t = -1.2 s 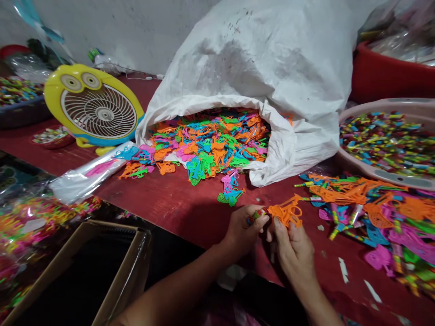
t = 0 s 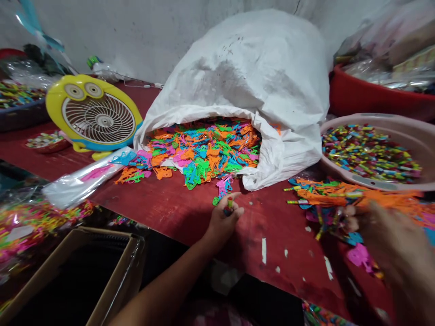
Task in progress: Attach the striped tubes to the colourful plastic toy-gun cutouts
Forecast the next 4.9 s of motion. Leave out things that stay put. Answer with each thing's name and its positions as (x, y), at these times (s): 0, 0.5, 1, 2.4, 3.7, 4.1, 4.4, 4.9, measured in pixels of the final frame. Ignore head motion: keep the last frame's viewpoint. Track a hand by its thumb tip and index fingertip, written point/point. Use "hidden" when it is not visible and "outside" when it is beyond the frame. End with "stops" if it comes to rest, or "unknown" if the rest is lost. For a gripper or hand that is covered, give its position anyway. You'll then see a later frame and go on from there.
green and blue toy-gun cutout: (219, 199) (219, 199) (238, 210) (281, 209) (311, 211) hidden hidden hidden
pink and blue toy-gun cutout: (224, 186) (224, 186) (224, 186) (224, 186) (224, 186) (224, 186) (227, 187) (237, 205)
small bunch of striped tubes: (229, 207) (227, 220) hidden (251, 219) (248, 223) (225, 211) (211, 209) (214, 211)
left hand: (245, 208)/(244, 197) (236, 217)/(236, 216) unknown
right hand: (362, 205)/(347, 222) (243, 207)/(233, 199) (251, 217)/(248, 210) (282, 221)/(284, 214) (315, 215)/(315, 214) (300, 204)/(297, 197) (231, 192)/(233, 191) (238, 208)/(242, 203)

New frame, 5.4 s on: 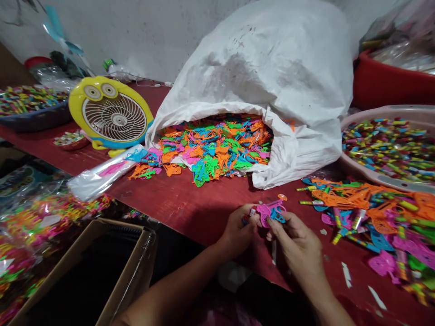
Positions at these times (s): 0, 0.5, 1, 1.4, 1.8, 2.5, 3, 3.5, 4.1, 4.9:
pink and blue toy-gun cutout: (270, 212) (283, 214) hidden hidden hidden hidden hidden hidden hidden hidden
green toy-gun cutout: hidden hidden (243, 166) (242, 167) (263, 190) (278, 216) (271, 220) (269, 220) (268, 218) hidden
small bunch of striped tubes: (247, 217) (256, 226) (236, 205) (235, 202) (237, 202) (253, 213) (251, 215) (250, 214) (251, 216) hidden
left hand: (261, 215)/(263, 221) (264, 219)/(269, 211) (241, 209)/(244, 200) (242, 200)/(245, 197) (244, 202)/(249, 198) (262, 216)/(264, 214) (256, 217)/(259, 220) (254, 217)/(261, 217) (254, 217)/(260, 221) (266, 222)/(268, 218)
right hand: (272, 222)/(270, 220) (291, 220)/(288, 219) (283, 180)/(283, 170) (245, 166)/(242, 168) (264, 191)/(262, 193) (277, 223)/(277, 231) (271, 227)/(273, 238) (268, 228)/(270, 238) (270, 224)/(269, 235) unknown

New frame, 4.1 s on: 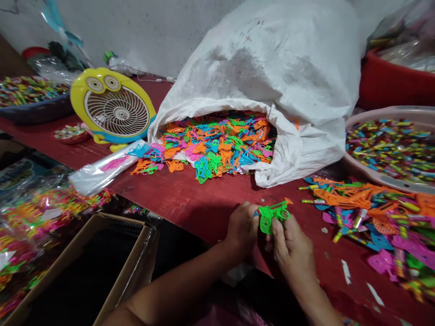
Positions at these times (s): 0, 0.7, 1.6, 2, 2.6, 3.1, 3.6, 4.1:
handful of striped tubes: hidden hidden (367, 156) (368, 157) (389, 156) (390, 159) (291, 201) (290, 199)
left hand: (259, 214)/(265, 219) (271, 220)/(272, 216) (377, 165)/(383, 159) (360, 176)/(364, 174) (348, 179)/(348, 178) (358, 157)/(363, 171) (289, 184)/(297, 189) (299, 195)/(295, 189)

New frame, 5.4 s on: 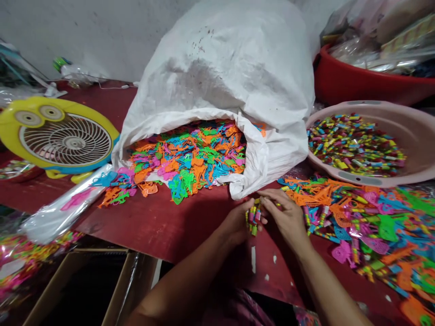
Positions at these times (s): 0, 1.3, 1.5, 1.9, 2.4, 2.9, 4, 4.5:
handful of striped tubes: (254, 217) (252, 214) (250, 213) (253, 219) (246, 212) (245, 215) (225, 252) (191, 221)
left hand: (257, 201)/(263, 206) (255, 202)/(252, 193) (254, 204)/(252, 194) (259, 204)/(259, 205) (258, 212)/(255, 200) (261, 223)/(259, 203) (237, 245)/(239, 228) (206, 227)/(205, 219)
right hand: (262, 201)/(257, 196) (267, 229)/(267, 219) (277, 230)/(273, 223) (267, 223)/(265, 215) (280, 220)/(277, 218) (253, 208)/(251, 214) (223, 245)/(211, 220) (206, 214)/(203, 195)

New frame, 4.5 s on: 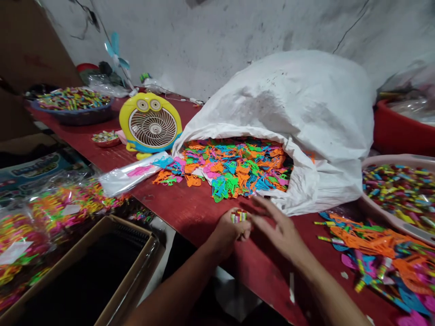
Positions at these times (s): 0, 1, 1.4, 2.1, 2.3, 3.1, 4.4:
blue and orange toy-gun cutout: hidden (273, 225) (280, 235) (288, 254) (289, 252) (318, 260) (331, 270)
handful of striped tubes: (239, 217) (253, 219) (262, 223) (268, 226) (266, 223) (289, 247) (292, 253)
left hand: (255, 227)/(252, 221) (271, 223)/(260, 220) (279, 230)/(267, 223) (288, 236)/(274, 226) (283, 232)/(271, 223) (312, 262)/(300, 255) (313, 266)/(304, 259)
right hand: (255, 216)/(252, 198) (280, 228)/(280, 228) (291, 239)/(284, 238) (289, 245)/(282, 250) (301, 246)/(288, 239) (315, 263)/(310, 262) (325, 274)/(322, 279)

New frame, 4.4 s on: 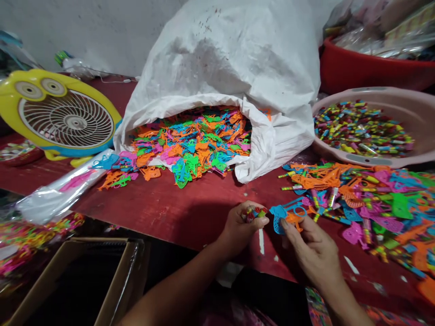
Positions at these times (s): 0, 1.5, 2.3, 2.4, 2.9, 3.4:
blue and orange toy-gun cutout: (287, 217) (356, 171) hidden hidden hidden hidden
green and blue toy-gun cutout: hidden hidden (214, 162) (214, 162) (215, 161) (235, 183)
handful of striped tubes: (254, 214) (243, 212) (221, 210) (221, 211) (207, 206) (219, 203)
single striped tube: hidden hidden (238, 179) (224, 197) hidden hidden
left hand: (271, 220)/(265, 216) (258, 212)/(249, 190) (232, 197)/(237, 197) (222, 188)/(231, 195) (213, 187)/(215, 193) (229, 198)/(228, 193)
right hand: (283, 222)/(282, 228) (323, 185)/(320, 175) (242, 186)/(241, 183) (232, 200)/(228, 196) (216, 166)/(221, 163) (237, 194)/(249, 185)

